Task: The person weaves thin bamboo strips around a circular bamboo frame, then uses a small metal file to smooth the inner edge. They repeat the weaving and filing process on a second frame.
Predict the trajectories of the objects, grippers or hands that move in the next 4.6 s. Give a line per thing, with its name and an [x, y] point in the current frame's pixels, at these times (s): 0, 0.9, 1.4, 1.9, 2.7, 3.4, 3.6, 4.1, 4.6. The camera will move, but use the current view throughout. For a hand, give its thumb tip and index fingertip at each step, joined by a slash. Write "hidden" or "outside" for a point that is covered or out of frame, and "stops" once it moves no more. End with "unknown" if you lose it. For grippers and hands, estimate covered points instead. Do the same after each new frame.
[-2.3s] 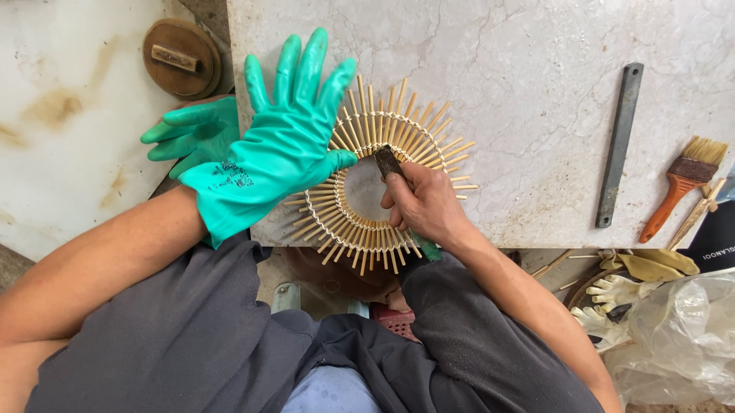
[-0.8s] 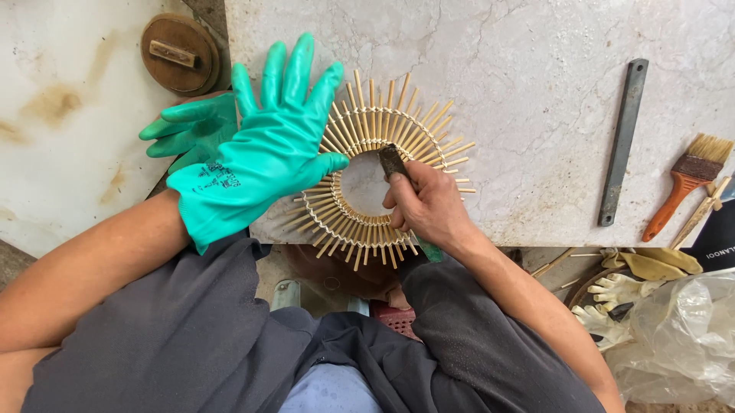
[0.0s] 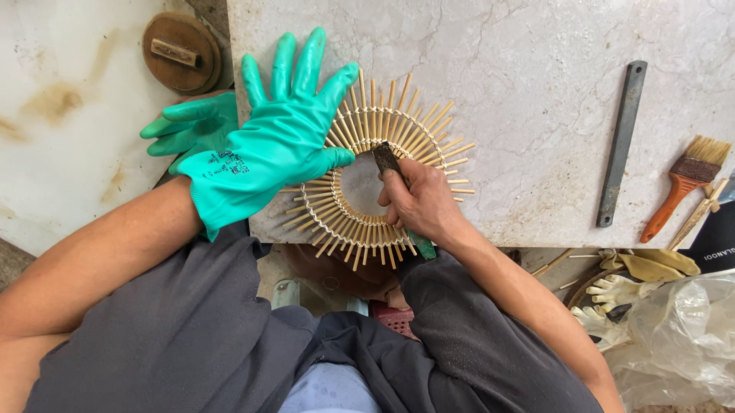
small metal file with green handle: [404, 198] [409, 198] [412, 197] [416, 196] [419, 193] [411, 195] stops
left hand: [347, 161]/[350, 67] [345, 165]/[370, 89] [344, 166]/[373, 76] [353, 168]/[353, 57] [358, 164]/[356, 59] [352, 164]/[360, 82] [351, 170]/[349, 74] [351, 115]/[354, 79] [358, 132]/[355, 57]
right hand: [387, 174]/[385, 193] [392, 171]/[389, 188] [395, 170]/[389, 186] [399, 170]/[398, 189] [403, 167]/[401, 186] [395, 169]/[389, 183] [394, 171]/[394, 189] [389, 171]/[389, 192] [394, 173]/[392, 192]

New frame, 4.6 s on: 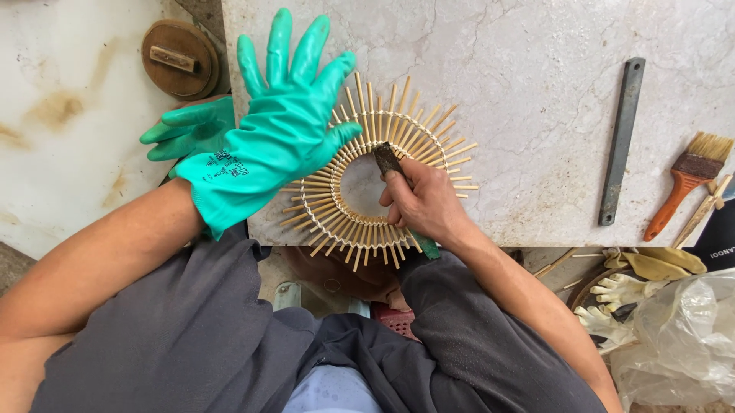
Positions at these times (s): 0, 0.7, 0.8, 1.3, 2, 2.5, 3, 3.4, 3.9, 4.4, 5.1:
left hand: [353, 133]/[348, 59] [362, 160]/[369, 81] [359, 162]/[363, 82] [358, 163]/[361, 91] [352, 168]/[349, 87] [353, 135]/[353, 78] [364, 162]/[362, 64] [364, 161]/[371, 73] [356, 166]/[342, 71] [354, 167]/[352, 90] [354, 167]/[352, 73]

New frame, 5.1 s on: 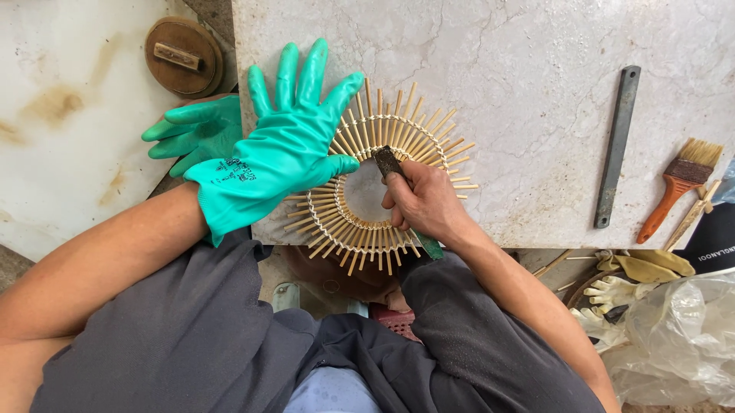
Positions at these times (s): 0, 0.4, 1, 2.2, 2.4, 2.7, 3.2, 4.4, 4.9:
left hand: [355, 169]/[354, 76] [351, 170]/[343, 75] [357, 162]/[368, 77] [357, 171]/[347, 63] [356, 170]/[345, 63] [349, 171]/[342, 67] [354, 167]/[350, 78] [349, 173]/[342, 73] [349, 174]/[334, 67]
right hand: [390, 175]/[390, 197] [392, 175]/[391, 196] [394, 172]/[392, 191] [396, 174]/[395, 195] [396, 177]/[395, 196] [392, 190]/[395, 204] [388, 173]/[389, 192] [391, 172]/[390, 192] [395, 189]/[396, 201]

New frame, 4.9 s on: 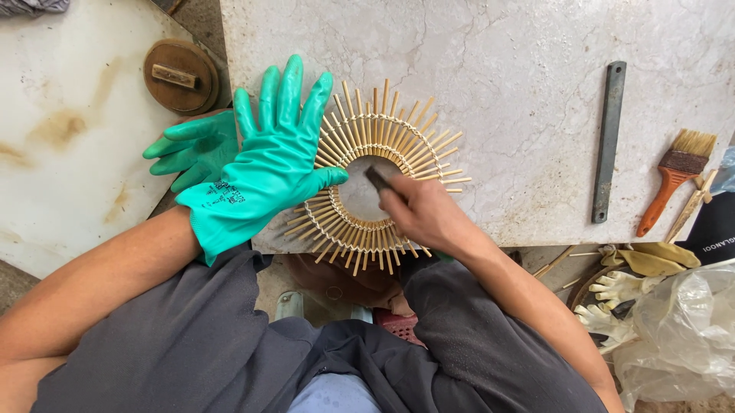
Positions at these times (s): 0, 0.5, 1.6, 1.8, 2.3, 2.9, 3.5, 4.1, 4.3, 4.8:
small metal file with green handle: [408, 212] [404, 200] [413, 199] [412, 201] [417, 198] [408, 202] [409, 199] [406, 199] [409, 201] [416, 195]
left hand: [342, 180]/[322, 78] [348, 171]/[334, 74] [347, 167]/[353, 69] [347, 171]/[351, 74] [345, 177]/[335, 75] [351, 144]/[359, 73] [354, 109]/[352, 84] [359, 164]/[349, 67] [357, 165]/[346, 69] [355, 176]/[348, 82]
right hand: [386, 193]/[388, 205] [386, 177]/[385, 187] [394, 174]/[392, 187] [395, 173]/[392, 187] [400, 172]/[399, 187] [392, 175]/[389, 190] [390, 174]/[391, 188] [388, 172]/[388, 189] [392, 172]/[390, 187] [398, 169]/[398, 184]

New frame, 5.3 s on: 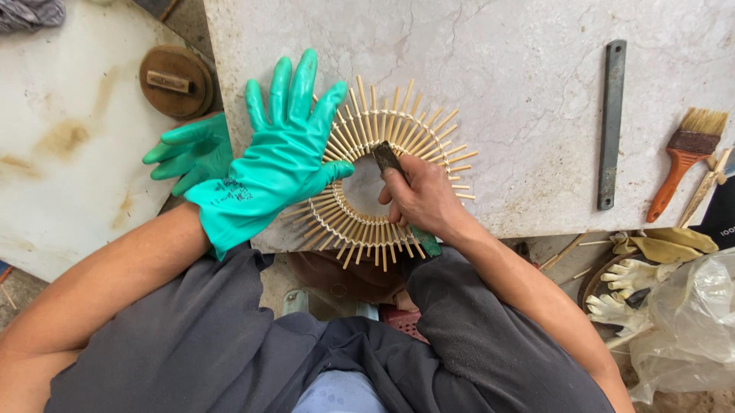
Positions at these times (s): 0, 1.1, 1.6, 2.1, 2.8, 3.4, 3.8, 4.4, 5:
left hand: [349, 175]/[338, 84] [347, 180]/[342, 87] [347, 178]/[351, 96] [348, 176]/[333, 77] [349, 170]/[335, 76] [346, 175]/[328, 76] [347, 173]/[324, 77] stops
right hand: [385, 173]/[385, 188] [387, 172]/[387, 188] [388, 175]/[387, 189] [390, 172]/[390, 188] [388, 175]/[386, 188] [386, 180]/[388, 194] [383, 172]/[384, 188] [381, 175]/[381, 189] [369, 178]/[373, 192]

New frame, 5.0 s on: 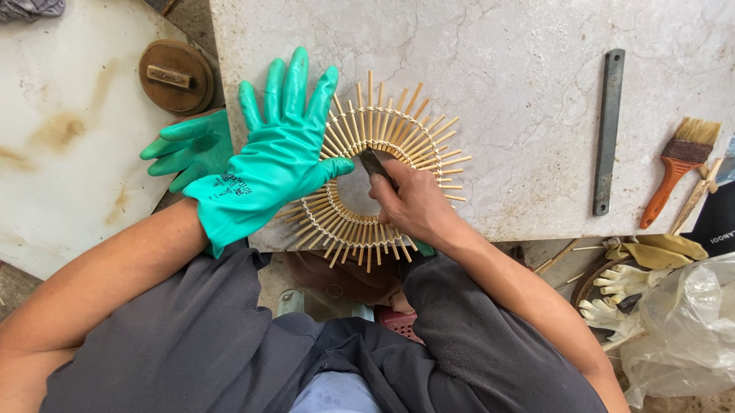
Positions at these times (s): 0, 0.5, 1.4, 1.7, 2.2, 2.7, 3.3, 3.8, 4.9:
small metal file with green handle: [396, 202] [404, 200] [404, 198] [403, 196] [409, 206] [403, 208] [394, 229] [388, 201] [416, 200]
right hand: [374, 178]/[377, 192] [384, 178]/[383, 190] [385, 172]/[384, 188] [382, 172]/[383, 186] [387, 195]/[396, 198] [383, 185]/[395, 188] [376, 197]/[384, 201] [367, 169]/[384, 177] [395, 177]/[401, 168]

